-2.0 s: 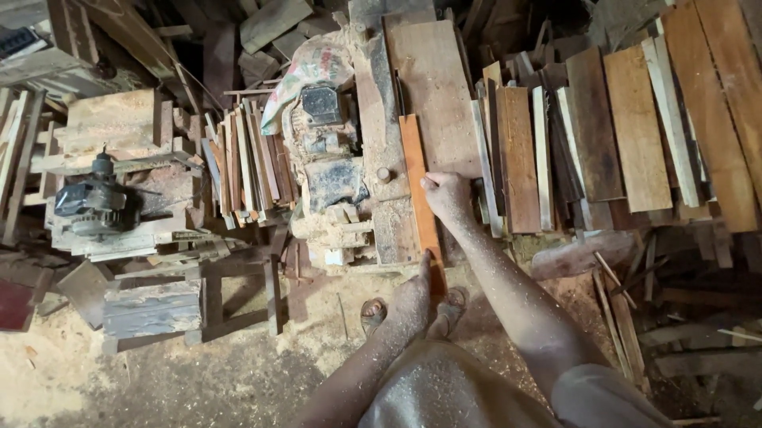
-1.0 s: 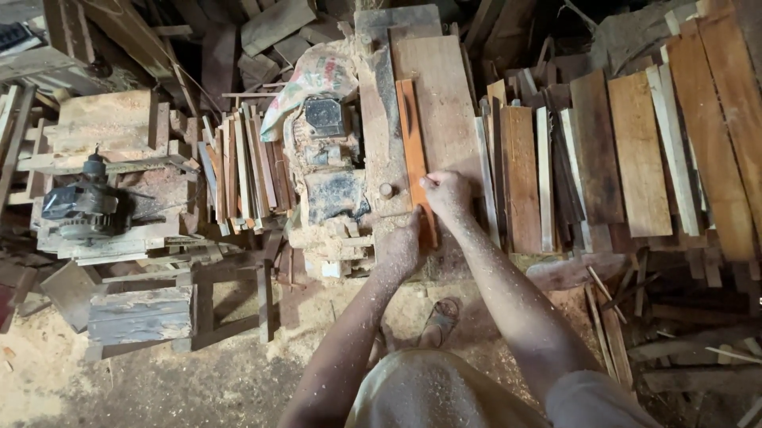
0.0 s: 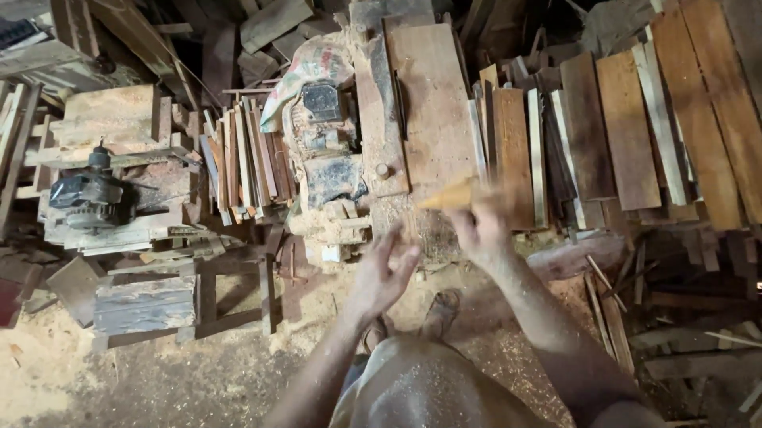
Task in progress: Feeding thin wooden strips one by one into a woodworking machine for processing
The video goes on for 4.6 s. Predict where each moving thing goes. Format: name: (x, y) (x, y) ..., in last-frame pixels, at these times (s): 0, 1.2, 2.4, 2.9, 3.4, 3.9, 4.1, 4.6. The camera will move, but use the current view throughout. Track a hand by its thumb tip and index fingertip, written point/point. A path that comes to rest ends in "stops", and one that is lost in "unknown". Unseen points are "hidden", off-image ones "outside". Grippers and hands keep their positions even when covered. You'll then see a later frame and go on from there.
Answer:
orange-brown wooden slat: (458, 195) (417, 197) (410, 152) (479, 189) (430, 226) (416, 213) (415, 208) (412, 179)
thin orange wooden strip: hidden hidden hidden (457, 177) (462, 158) stops
left hand: (422, 253)/(405, 225) (430, 291)/(422, 248) (427, 235)/(418, 197) (489, 257)/(476, 248) (448, 285)/(444, 283) (430, 300)/(427, 256) (435, 298)/(421, 251) (436, 272)/(419, 222)
right hand: (444, 202)/(446, 197) (410, 181)/(418, 177) (413, 174)/(423, 181) (478, 207)/(482, 203) (424, 217)/(433, 210) (405, 186)/(413, 185) (402, 180)/(413, 185) (408, 184)/(415, 189)

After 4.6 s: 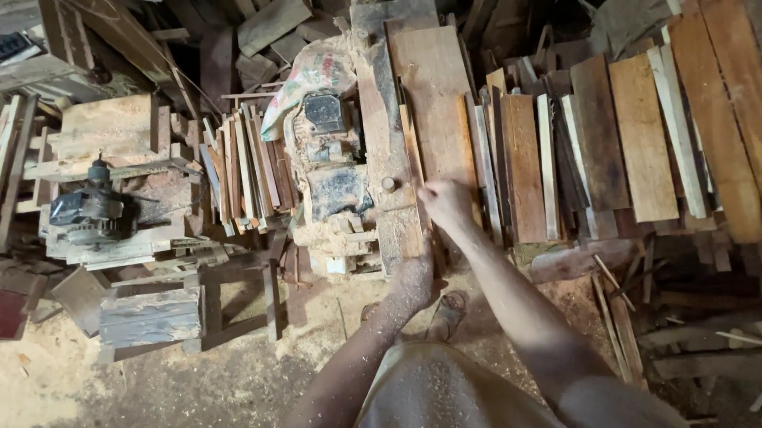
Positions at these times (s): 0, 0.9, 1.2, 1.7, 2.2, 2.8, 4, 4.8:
orange-brown wooden slat: (419, 190) (414, 154) (412, 141) (440, 257) (445, 231) (427, 220) (414, 155) (429, 228)
left hand: (446, 286)/(428, 235) (434, 234)/(420, 192) (427, 219)/(421, 177) (457, 317)/(457, 330) (473, 306)/(463, 306) (442, 309)/(436, 308) (436, 242)/(424, 201) (444, 308)/(439, 314)
right hand: (416, 195)/(422, 200) (419, 179)/(422, 175) (420, 164)/(422, 160) (448, 252)/(436, 247) (435, 202)/(441, 194) (416, 205)/(422, 197) (419, 188)/(422, 186) (438, 271)/(439, 265)

